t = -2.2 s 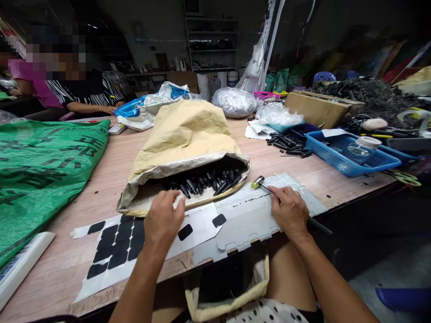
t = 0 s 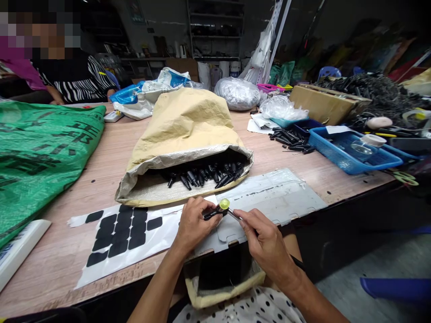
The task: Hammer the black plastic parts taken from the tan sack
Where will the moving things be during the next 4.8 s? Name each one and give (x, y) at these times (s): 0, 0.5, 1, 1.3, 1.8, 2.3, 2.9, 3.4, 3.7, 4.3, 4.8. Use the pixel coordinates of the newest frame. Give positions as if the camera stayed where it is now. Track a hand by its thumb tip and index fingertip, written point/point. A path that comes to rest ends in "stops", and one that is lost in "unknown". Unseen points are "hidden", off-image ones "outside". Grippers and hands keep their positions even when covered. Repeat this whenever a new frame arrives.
small mallet with yellow and black head: (234, 214) (234, 209) (240, 209) (244, 205) (265, 192) stops
black plastic part: hidden hidden hidden (172, 181) (172, 181) (172, 181) (172, 181) (172, 181) (172, 181) (170, 184) (215, 213)
left hand: (219, 215)/(217, 211) (219, 217)/(217, 213) (219, 217)/(218, 212) (219, 215)/(218, 212) (214, 204)/(210, 219) (214, 204)/(210, 220) (221, 271)/(221, 271) (225, 298)/(222, 302) (221, 247)/(219, 254) (173, 187)/(167, 191) (215, 217)/(214, 214)
right hand: (244, 222)/(233, 211) (247, 221)/(234, 207) (253, 221)/(240, 206) (258, 217)/(245, 203) (274, 199)/(268, 191) stops

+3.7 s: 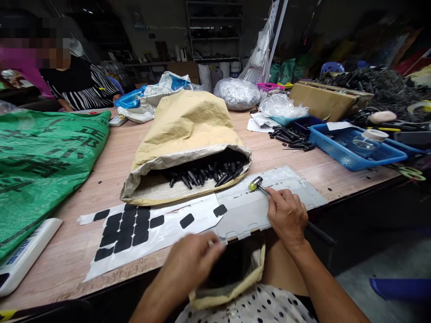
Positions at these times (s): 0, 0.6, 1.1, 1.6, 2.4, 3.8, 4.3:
small mallet with yellow and black head: (263, 190) (264, 190) (263, 190) (265, 189) (225, 214) (249, 203) (245, 203)
black plastic part: (173, 181) (171, 183) (214, 211) (216, 211) (212, 212) (215, 210) (215, 210)
left hand: (219, 242)/(218, 250) (174, 187)/(169, 191) (215, 215)/(213, 212) (218, 214)/(217, 210) (217, 215)/(217, 211) (216, 213)/(218, 208) (217, 214)/(217, 206)
right hand: (272, 197)/(267, 188) (272, 197)/(267, 188) (272, 197)/(267, 188) (273, 196)/(267, 187) (243, 223)/(227, 209) (259, 212)/(249, 200) (255, 212)/(244, 200)

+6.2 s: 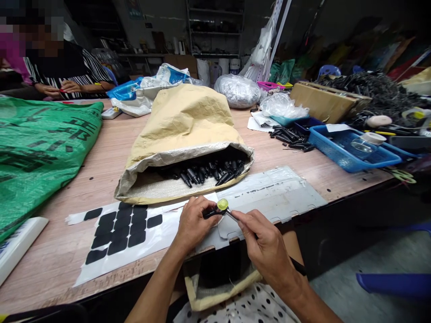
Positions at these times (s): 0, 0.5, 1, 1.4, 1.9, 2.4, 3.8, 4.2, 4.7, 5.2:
small mallet with yellow and black head: (232, 214) (229, 214) (243, 203) (265, 187) (267, 186) (267, 186) (267, 186) (266, 187) (271, 183) (235, 206)
black plastic part: (212, 212) (210, 212) (215, 210) (217, 205) (217, 205) (219, 203) hidden hidden hidden hidden
black plastic part: hidden hidden hidden hidden hidden hidden (198, 180) (218, 207) stops
left hand: (218, 216)/(218, 211) (218, 215)/(218, 211) (219, 213)/(218, 209) (214, 202)/(212, 216) (210, 200)/(212, 216) (214, 204)/(216, 215) (202, 187)/(195, 191) (218, 211)/(216, 208) stops
right hand: (245, 223)/(232, 210) (246, 224)/(230, 211) (257, 216)/(245, 201) (275, 195)/(269, 187) (274, 193)/(270, 185) (274, 193)/(270, 185) (274, 193)/(270, 185) (273, 193)/(270, 185) (277, 191)/(271, 181) (249, 216)/(236, 203)

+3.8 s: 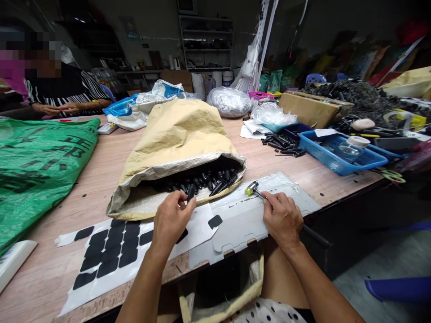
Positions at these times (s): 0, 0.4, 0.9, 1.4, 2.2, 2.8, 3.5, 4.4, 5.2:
small mallet with yellow and black head: (260, 194) (260, 195) (263, 192) (225, 219) (233, 219) (233, 219) (233, 220) (237, 204) (277, 210)
black plastic part: (191, 192) (211, 219) (212, 221) (210, 222) (211, 222) (210, 221) (210, 222) (209, 221) (214, 221)
left hand: (195, 199)/(188, 204) (212, 223)/(210, 220) (211, 225)/(210, 221) (211, 225)/(212, 219) (211, 225)/(211, 221) (210, 225)/(210, 219) (213, 225)/(214, 221) (211, 225)/(212, 219) (211, 218)/(214, 220)
right hand: (268, 201)/(263, 193) (267, 201)/(263, 193) (269, 199)/(263, 189) (241, 227)/(227, 215) (247, 227)/(234, 214) (247, 228)/(233, 216) (247, 228)/(232, 215) (248, 218)/(236, 203) (240, 214)/(235, 204)

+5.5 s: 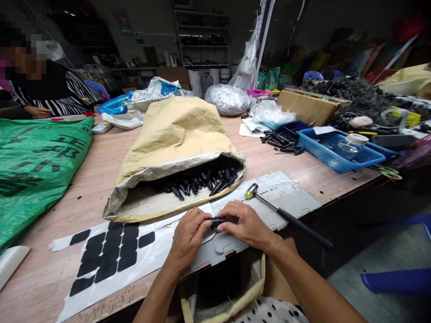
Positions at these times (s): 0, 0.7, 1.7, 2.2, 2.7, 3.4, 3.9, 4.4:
small mallet with yellow and black head: (277, 209) (277, 209) (262, 199) (261, 199) (261, 199) (262, 199) (247, 216) (221, 226)
black plastic part: hidden hidden hidden (175, 191) (183, 202) (210, 220) (211, 221) (205, 222)
left hand: (211, 219)/(215, 221) (212, 220)/(216, 221) (224, 287)/(229, 278) (181, 194)/(177, 199) (185, 207)/(183, 203) (213, 223)/(213, 219) (213, 223)/(214, 217) (212, 223)/(214, 222)
right hand: (218, 229)/(217, 221) (232, 219)/(229, 207) (261, 199)/(259, 194) (261, 199)/(259, 194) (261, 199)/(260, 194) (260, 199)/(260, 195) (245, 218)/(240, 208) (229, 224)/(217, 212)

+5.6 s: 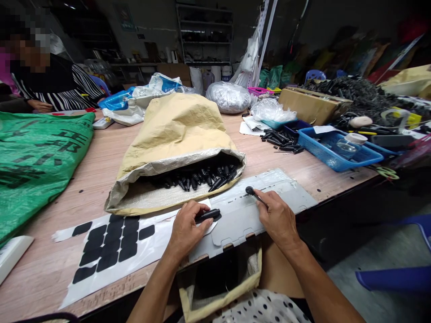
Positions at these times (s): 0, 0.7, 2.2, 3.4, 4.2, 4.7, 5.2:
small mallet with yellow and black head: (258, 198) (228, 205) (259, 189) stops
black plastic part: (208, 214) (208, 215) (213, 212) (210, 214) (239, 280) hidden hidden
left hand: (210, 218)/(210, 212) (210, 218)/(211, 213) (208, 211)/(212, 214) (208, 213)/(212, 213) (230, 281)/(236, 281) (219, 206)/(221, 206) (215, 187)/(213, 184)
right hand: (262, 202)/(255, 189) (232, 212)/(221, 198) (261, 193)/(255, 184) stops

